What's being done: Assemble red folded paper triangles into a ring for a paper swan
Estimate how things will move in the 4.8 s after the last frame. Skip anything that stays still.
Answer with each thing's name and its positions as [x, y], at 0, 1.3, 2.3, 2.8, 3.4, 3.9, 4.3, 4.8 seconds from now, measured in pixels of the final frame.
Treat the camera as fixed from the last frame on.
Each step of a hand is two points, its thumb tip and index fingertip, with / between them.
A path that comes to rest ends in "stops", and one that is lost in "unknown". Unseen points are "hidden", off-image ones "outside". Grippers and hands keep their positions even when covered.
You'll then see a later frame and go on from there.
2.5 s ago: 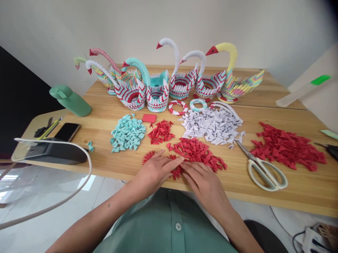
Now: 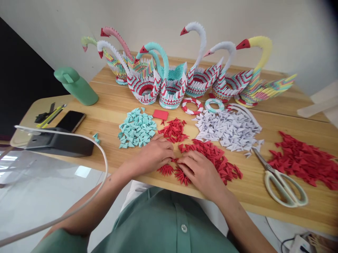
red paper triangle ring: [173, 169] [176, 166] [178, 166] [178, 165] [178, 165] [181, 167] stops
left hand: [172, 156]/[173, 161] [175, 153]/[176, 156] [177, 154]/[178, 156] [179, 156]/[181, 158] [183, 158]/[184, 159] stops
right hand: [182, 163]/[178, 165] [183, 158]/[182, 161] [185, 160]/[182, 157] [186, 159]/[181, 151] [186, 159]/[179, 147] [197, 157]/[189, 148] [212, 147]/[207, 147] [209, 148]/[204, 148]

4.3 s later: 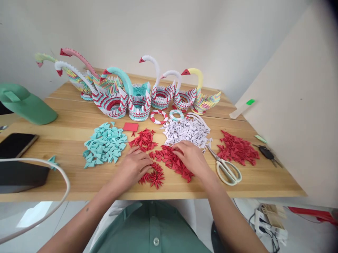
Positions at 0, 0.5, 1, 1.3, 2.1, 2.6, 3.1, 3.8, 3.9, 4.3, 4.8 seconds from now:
red folded paper triangle: hidden [170, 151] [175, 152] [175, 156] [176, 159] [159, 171] hidden hidden hidden hidden hidden
left hand: [152, 164]/[153, 166] [153, 165]/[153, 166] [153, 165]/[153, 165] [153, 165]/[154, 165] [153, 164]/[153, 165] [152, 164]/[152, 165] [152, 162]/[151, 165] [147, 162]/[152, 160] [147, 159]/[152, 159] [149, 158]/[145, 162] [151, 158]/[146, 162]
right hand: [175, 150]/[172, 150] [174, 151]/[170, 152] [176, 158]/[178, 152] [178, 156]/[175, 155] [178, 157]/[175, 155] [162, 172]/[159, 172] [157, 168]/[157, 172] [157, 167]/[156, 170] [157, 167]/[156, 170] [158, 166]/[157, 168] [159, 163]/[159, 167]

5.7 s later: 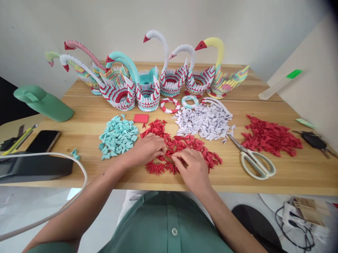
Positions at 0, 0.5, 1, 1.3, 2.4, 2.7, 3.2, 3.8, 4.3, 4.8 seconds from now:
left hand: [165, 151]/[162, 155] [166, 152]/[163, 154] [166, 151]/[164, 154] [165, 149]/[164, 154] [164, 146]/[163, 150] [166, 147]/[163, 152] [168, 147]/[164, 153] [167, 147]/[164, 153] [166, 147]/[165, 151] [166, 158]/[167, 162]
right hand: [175, 156]/[173, 160] [174, 155]/[173, 159] [173, 155]/[174, 159] [173, 154]/[172, 159] [177, 153]/[175, 158] [176, 152]/[175, 158] [174, 152]/[175, 155] [173, 153]/[170, 153] [172, 153]/[171, 155] [172, 156]/[171, 157]

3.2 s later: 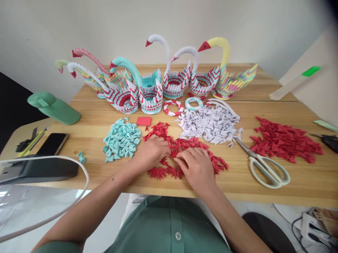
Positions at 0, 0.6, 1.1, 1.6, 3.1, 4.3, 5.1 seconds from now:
red paper triangle ring: [165, 167] [165, 167] [166, 166] [165, 168] [167, 171] stops
left hand: [170, 151]/[167, 156] [169, 151]/[166, 157] [168, 150]/[167, 155] [168, 163]/[169, 166] [164, 158]/[166, 162] stops
right hand: [176, 156]/[178, 159] [175, 158]/[172, 157] [175, 157]/[174, 159] [175, 160]/[174, 161] [174, 163]/[173, 164] [172, 164]/[171, 166] [171, 164]/[170, 165]

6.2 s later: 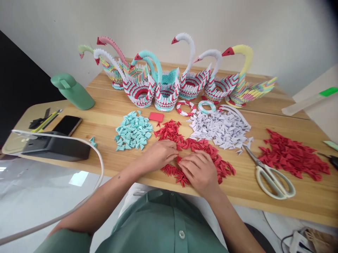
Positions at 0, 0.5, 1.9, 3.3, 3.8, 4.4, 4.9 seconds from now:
red paper triangle ring: [175, 170] [175, 171] [178, 167] [176, 165] [175, 165] [176, 164] [180, 163]
left hand: [178, 154]/[176, 159] [177, 154]/[175, 160] [180, 157]/[178, 159] [142, 205]/[143, 214] unknown
right hand: [182, 162]/[179, 164] [181, 162]/[179, 165] [183, 159]/[181, 154] [182, 179]/[184, 169] [193, 175]/[187, 168] [190, 178]/[189, 169] [188, 176]/[185, 166]

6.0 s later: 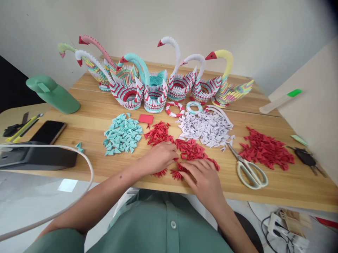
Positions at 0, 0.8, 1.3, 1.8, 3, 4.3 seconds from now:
right hand: [182, 170]/[181, 165] [181, 175]/[182, 166] [179, 175]/[179, 167] [179, 170]/[180, 166] [187, 171]/[182, 167] [181, 178]/[184, 166]

